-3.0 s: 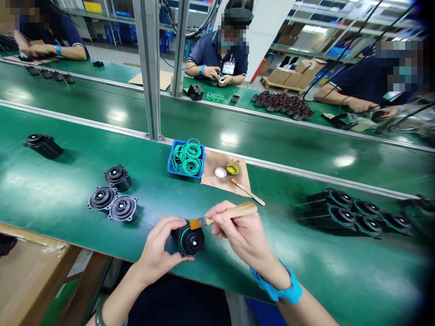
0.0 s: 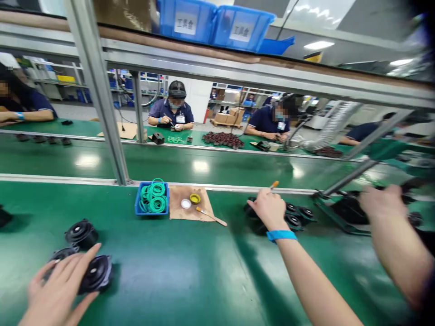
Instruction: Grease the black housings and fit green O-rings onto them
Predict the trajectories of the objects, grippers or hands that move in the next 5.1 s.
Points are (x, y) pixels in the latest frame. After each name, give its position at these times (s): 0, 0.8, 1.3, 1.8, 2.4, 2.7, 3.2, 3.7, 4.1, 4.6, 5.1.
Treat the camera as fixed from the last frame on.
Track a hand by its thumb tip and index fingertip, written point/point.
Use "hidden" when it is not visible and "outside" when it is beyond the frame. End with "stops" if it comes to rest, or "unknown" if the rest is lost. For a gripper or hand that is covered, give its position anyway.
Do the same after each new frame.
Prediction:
wooden brush with orange bristles: (271, 189) (166, 193) (156, 234) (159, 261) (167, 287) (186, 245) (171, 255) (171, 246) (164, 252) (171, 254) (162, 281)
black round housing: (95, 273) (136, 274) (136, 272) (129, 275) (134, 273) (134, 274) (138, 273) (140, 277) (141, 286) (148, 286) (147, 281)
green O-ring: hidden hidden (133, 267) (133, 272) (137, 273) (137, 272) (140, 272) (142, 277) (145, 286) (153, 286) (153, 277)
left hand: (89, 276)/(99, 250) (143, 288)/(132, 254) (145, 291)/(130, 257) (143, 289)/(135, 267) (132, 288)/(139, 293) (146, 283)/(128, 255) (149, 289)/(136, 265) (150, 297)/(138, 266) (154, 304)/(142, 270) (158, 300)/(144, 275) (158, 290)/(148, 269)
right hand: (252, 200)/(259, 193) (162, 198)/(162, 201) (142, 251)/(155, 244) (141, 290)/(156, 279) (155, 286)/(157, 304) (180, 245)/(172, 250) (166, 246)/(166, 265) (165, 244)/(168, 266) (158, 251)/(161, 273) (164, 252)/(168, 276) (153, 282)/(151, 293)

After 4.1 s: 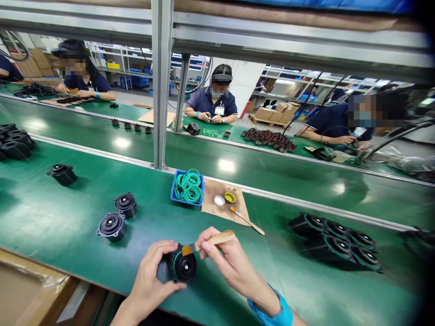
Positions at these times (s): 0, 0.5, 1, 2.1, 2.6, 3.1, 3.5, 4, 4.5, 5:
wooden brush with orange bristles: (209, 243) (214, 246) (207, 270) (201, 249) (304, 206) (293, 203) (205, 181) (204, 182) (217, 176) (188, 221)
black round housing: (182, 265) (186, 268) (186, 262) (183, 260) (294, 221) (301, 231) (306, 240) stops
black round housing: (112, 227) (112, 227) (112, 227) (112, 227) (112, 227) (143, 240) (168, 251) stops
green O-ring: (184, 266) (190, 269) (192, 261) (188, 259) (238, 251) (282, 243) (313, 238) stops
left hand: (188, 285)/(178, 250) (190, 281)/(180, 256) (190, 272)/(184, 251) (191, 272)/(180, 257) unknown
right hand: (205, 240)/(203, 261) (209, 242)/(209, 266) (198, 267)/(195, 277) (177, 282)/(195, 261) (292, 226)/(299, 218) (273, 216)/(282, 215) (199, 187)/(199, 188) (196, 187)/(197, 189) (202, 183)/(204, 187) (175, 234)/(186, 236)

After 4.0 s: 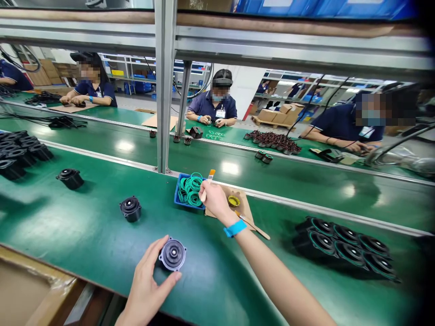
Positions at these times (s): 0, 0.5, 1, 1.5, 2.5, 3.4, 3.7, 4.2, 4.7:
wooden brush with orange bristles: (207, 186) (220, 179) (192, 225) (202, 255) (212, 251) (207, 243) (204, 243) (204, 232) (211, 237)
black round housing: (173, 255) (174, 254) (174, 255) (175, 254) (174, 254) (175, 254) (175, 254) (178, 258) (181, 264)
green O-ring: hidden hidden (173, 252) (175, 253) (174, 253) (175, 253) (175, 253) (179, 258) (185, 265)
left hand: (173, 266)/(169, 239) (175, 268)/(167, 241) (175, 269)/(167, 243) (175, 270)/(169, 261) (174, 270)/(171, 257) (180, 264)/(167, 246) (180, 264)/(167, 246) (181, 269)/(170, 248) (177, 269)/(176, 254)
right hand: (199, 191)/(200, 193) (205, 187)/(208, 191) (179, 238)/(190, 239) (186, 267)/(190, 266) (198, 258)/(198, 261) (199, 239)/(204, 247) (195, 238)/(201, 247) (192, 233)/(196, 243) (199, 234)/(205, 247)

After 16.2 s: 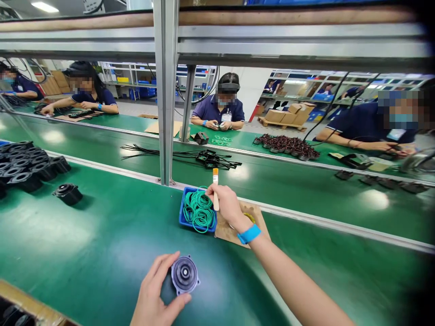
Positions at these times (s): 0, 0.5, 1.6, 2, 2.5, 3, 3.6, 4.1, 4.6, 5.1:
wooden brush with orange bristles: (215, 188) (203, 250) (218, 304) (236, 282) (225, 265) (221, 260) (225, 265) (226, 268) (220, 273) (246, 289)
black round housing: (184, 274) (187, 276) (187, 278) (188, 276) (189, 276) (188, 277) (187, 278) (186, 282) (191, 293) (202, 298)
green O-ring: hidden (186, 273) (186, 278) (187, 276) (188, 275) (187, 275) (187, 277) (187, 279) (195, 295) (209, 299)
left hand: (185, 290)/(180, 255) (184, 293)/(175, 257) (177, 288)/(184, 297) (183, 289)/(182, 292) (194, 296)/(179, 261) (194, 296)/(179, 261) (192, 295)/(180, 262) (190, 298)/(180, 264) (195, 314)/(176, 262) (205, 310)/(199, 283)
right hand: (210, 193)/(210, 198) (189, 256)/(192, 262) (212, 305)/(199, 305) (216, 280)/(208, 276) (215, 258)/(218, 274) (209, 256)/(214, 269) (210, 262)/(209, 277) (214, 267)/(214, 289) (213, 278)/(206, 286) (226, 282)/(225, 292)

